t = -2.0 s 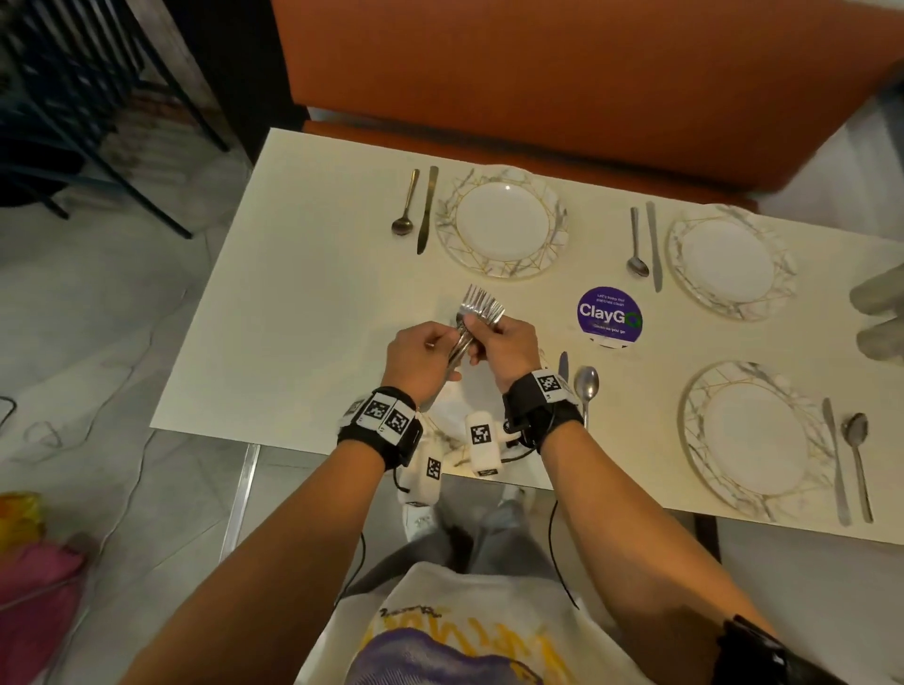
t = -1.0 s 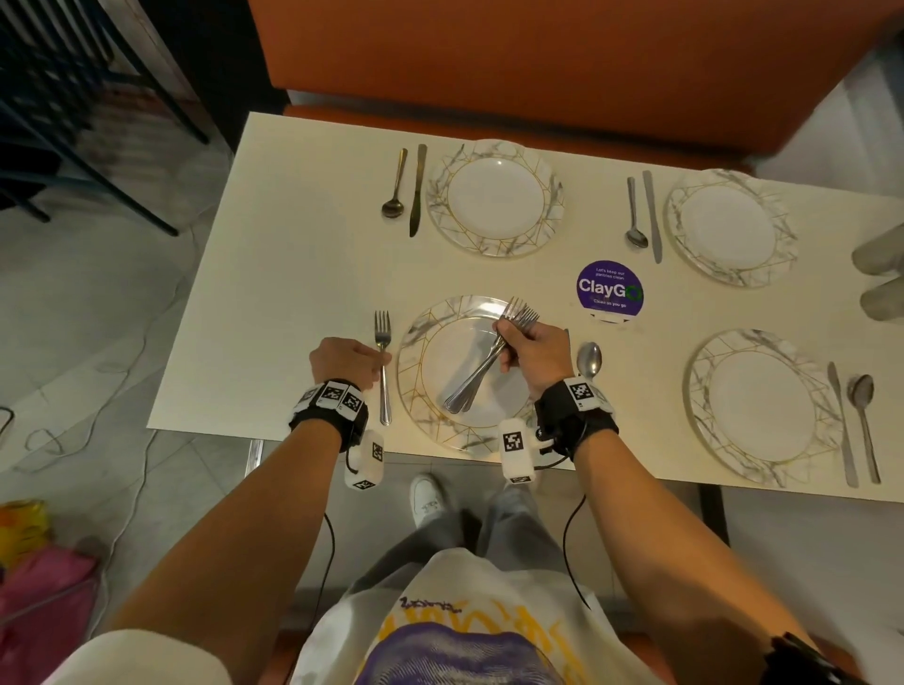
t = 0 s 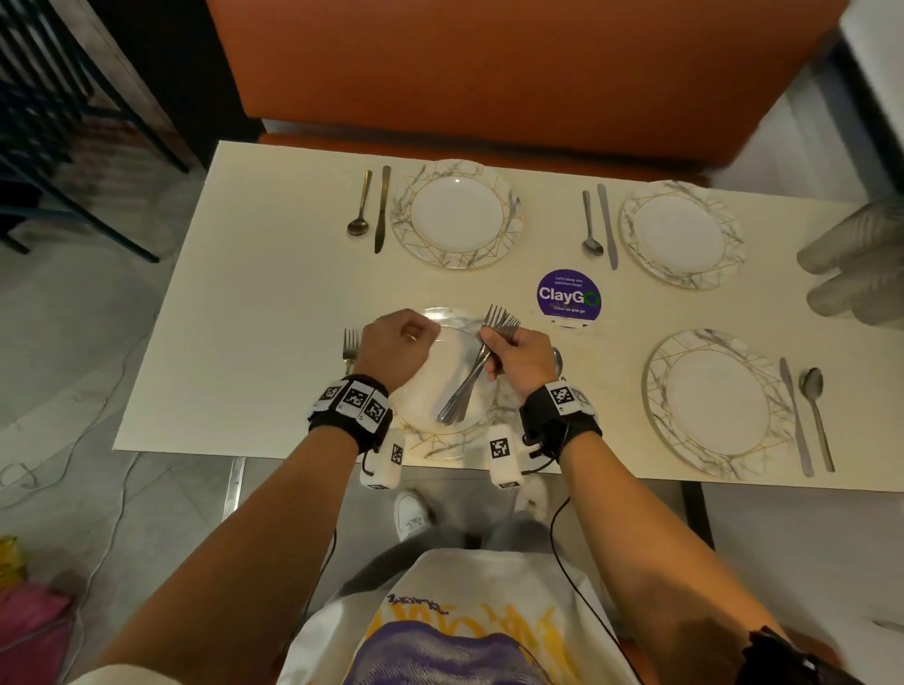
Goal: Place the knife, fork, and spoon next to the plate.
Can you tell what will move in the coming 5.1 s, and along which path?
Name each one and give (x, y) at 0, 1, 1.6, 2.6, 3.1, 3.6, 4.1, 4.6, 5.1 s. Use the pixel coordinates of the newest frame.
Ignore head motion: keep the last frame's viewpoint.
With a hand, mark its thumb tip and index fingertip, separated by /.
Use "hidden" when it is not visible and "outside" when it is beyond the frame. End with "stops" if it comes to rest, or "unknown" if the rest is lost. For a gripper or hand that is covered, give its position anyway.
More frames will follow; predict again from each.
bunch of silver forks: (477, 364) (682, 366) (692, 376) (704, 348) (695, 299) (720, 260) hidden hidden hidden
silver fork: hidden (638, 365) (629, 397) (629, 415) stops
silver fork: hidden hidden hidden hidden hidden hidden (766, 229) (744, 253) (741, 241)
silver fork: hidden hidden hidden hidden hidden hidden (751, 227) (725, 238) (719, 244)
left hand: (431, 328)/(429, 333) (628, 359)/(635, 363) (621, 382)/(621, 396) (693, 370)/(695, 362) (690, 293)/(685, 291) (721, 262)/(719, 254) (741, 224)/(743, 219) (715, 236)/(718, 231) (706, 241)/(711, 236)
right hand: (483, 329)/(480, 345) (684, 332)/(680, 345) (695, 341)/(691, 357) (716, 316)/(711, 329) (715, 315)/(708, 319) (729, 273)/(729, 274) (772, 235)/(771, 236) (754, 258)/(751, 264) (749, 245)/(747, 252)

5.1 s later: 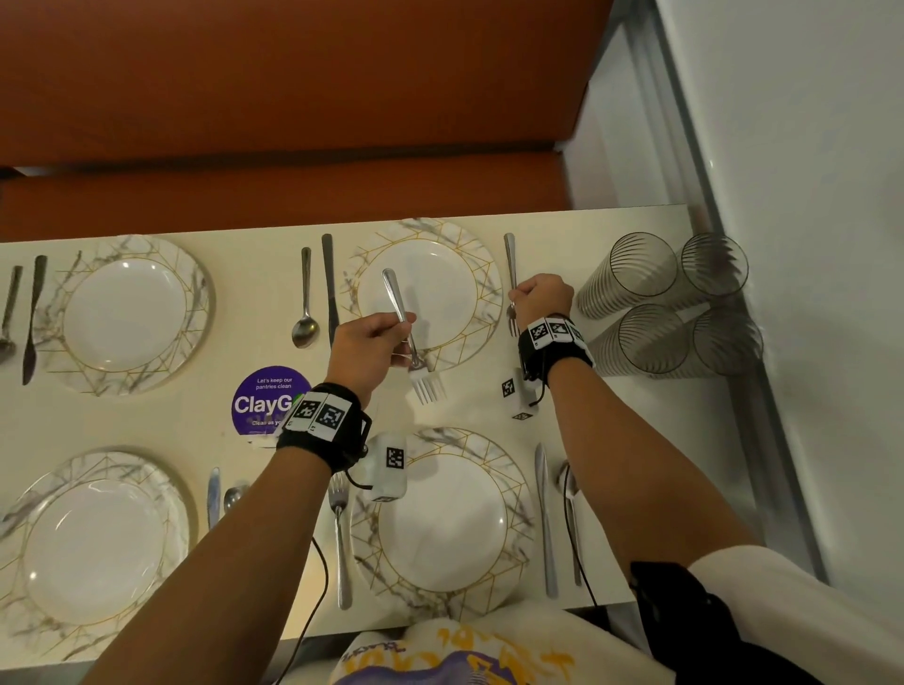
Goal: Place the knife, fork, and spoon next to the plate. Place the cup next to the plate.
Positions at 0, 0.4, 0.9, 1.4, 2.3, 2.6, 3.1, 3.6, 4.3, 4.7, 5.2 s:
silver fork: (411, 336) (408, 336) (362, 355) (181, 426) (232, 309) (229, 302) stops
ribbed clear cup: (640, 340) (640, 340) (640, 340) (640, 340) (640, 340) (640, 340) (640, 340) (640, 340) (640, 340) (634, 328) (620, 324)
ribbed clear cup: (713, 343) (713, 343) (713, 343) (713, 343) (713, 343) (713, 343) (713, 343) (713, 343) (713, 343) (681, 330) (673, 331)
left hand: (404, 330)/(413, 319) (403, 328)/(404, 322) (355, 345)/(360, 337) (170, 407)/(179, 414) (153, 427)/(166, 425) (151, 422)/(164, 420) (144, 416)/(155, 415) (144, 418)/(161, 416) (463, 405)/(478, 403) (662, 388)/(691, 323) (632, 373)/(686, 314)
right hand: (514, 293)/(514, 300) (525, 286)/(525, 283) (378, 347)/(376, 342) (185, 433)/(192, 425) (237, 316)/(240, 325) (237, 309)/(240, 319) (231, 308)/(238, 319) (239, 336)/(222, 336) (560, 404)/(545, 388) (707, 375)/(730, 327) (686, 374)/(739, 310)

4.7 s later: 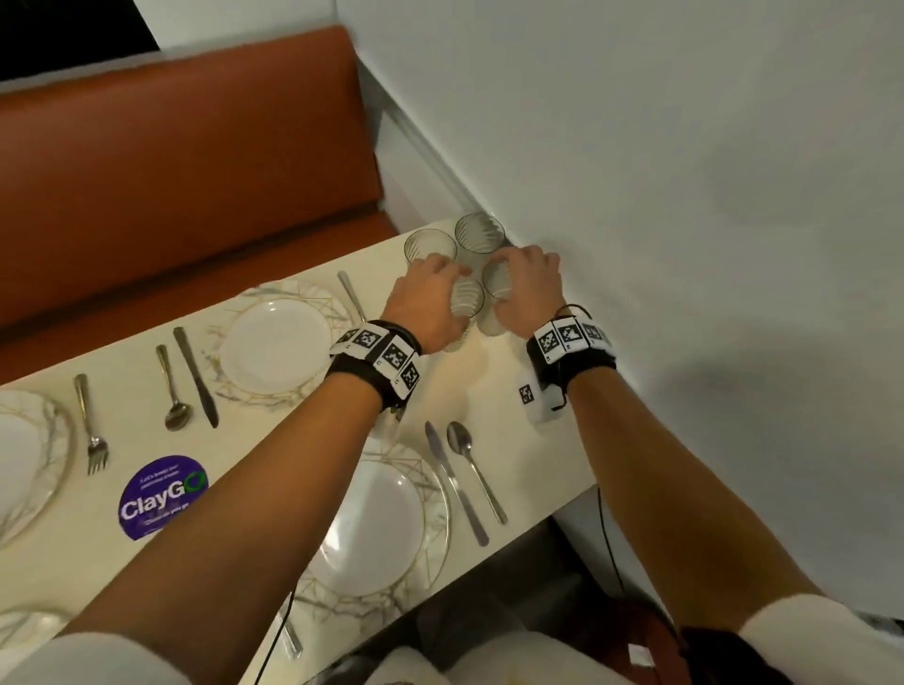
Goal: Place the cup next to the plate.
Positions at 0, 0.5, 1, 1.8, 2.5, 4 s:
ribbed clear cup: (459, 302) (457, 307) (352, 344) outside outside hidden
ribbed clear cup: (496, 292) (492, 296) (420, 318) (27, 544) (37, 566) (14, 585)
left hand: (465, 323)/(464, 271) (455, 328)/(472, 271) (364, 353)/(329, 302) outside outside (415, 271)/(403, 240)
right hand: (495, 303)/(497, 266) (492, 313)/(505, 255) (398, 335)/(408, 277) outside outside (440, 276)/(447, 240)

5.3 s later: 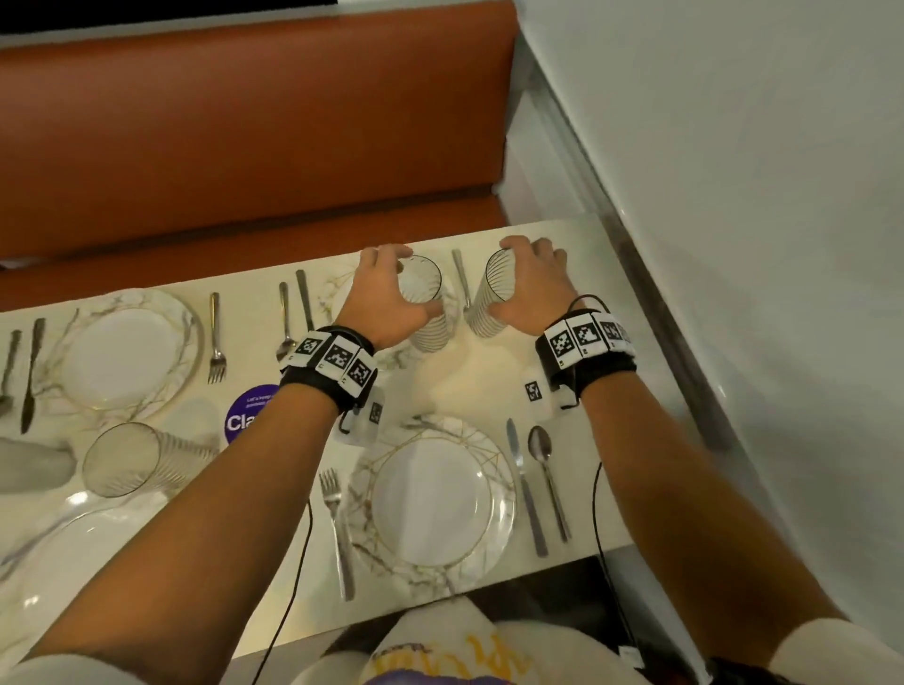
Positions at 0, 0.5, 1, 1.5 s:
ribbed clear cup: (422, 299) (338, 386) (329, 395) (322, 392)
ribbed clear cup: (493, 292) (439, 378) (466, 398) (471, 401)
left hand: (444, 304)/(412, 253) (369, 390)/(339, 332) (359, 403)/(327, 343) (358, 397)/(317, 335)
right hand: (496, 308)/(511, 246) (446, 391)/(455, 327) (479, 413)/(480, 350) (470, 412)/(486, 345)

